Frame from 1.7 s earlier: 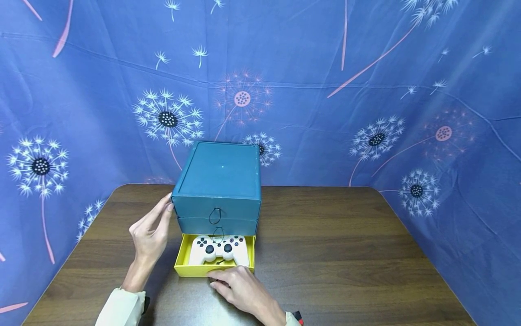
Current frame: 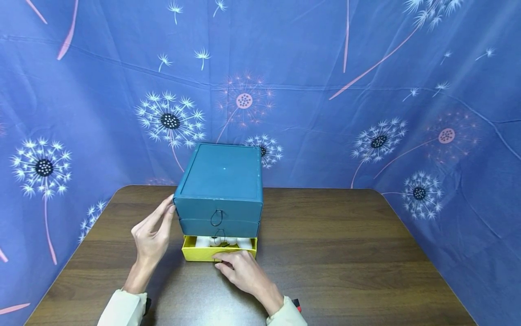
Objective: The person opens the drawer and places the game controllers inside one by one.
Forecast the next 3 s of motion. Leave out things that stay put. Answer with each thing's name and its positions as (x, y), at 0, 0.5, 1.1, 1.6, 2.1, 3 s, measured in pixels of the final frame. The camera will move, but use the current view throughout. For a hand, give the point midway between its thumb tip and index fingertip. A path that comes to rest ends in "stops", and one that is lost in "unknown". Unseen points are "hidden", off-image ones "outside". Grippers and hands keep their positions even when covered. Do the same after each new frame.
right hand: (217, 264) (217, 261) (218, 257) (218, 255) stops

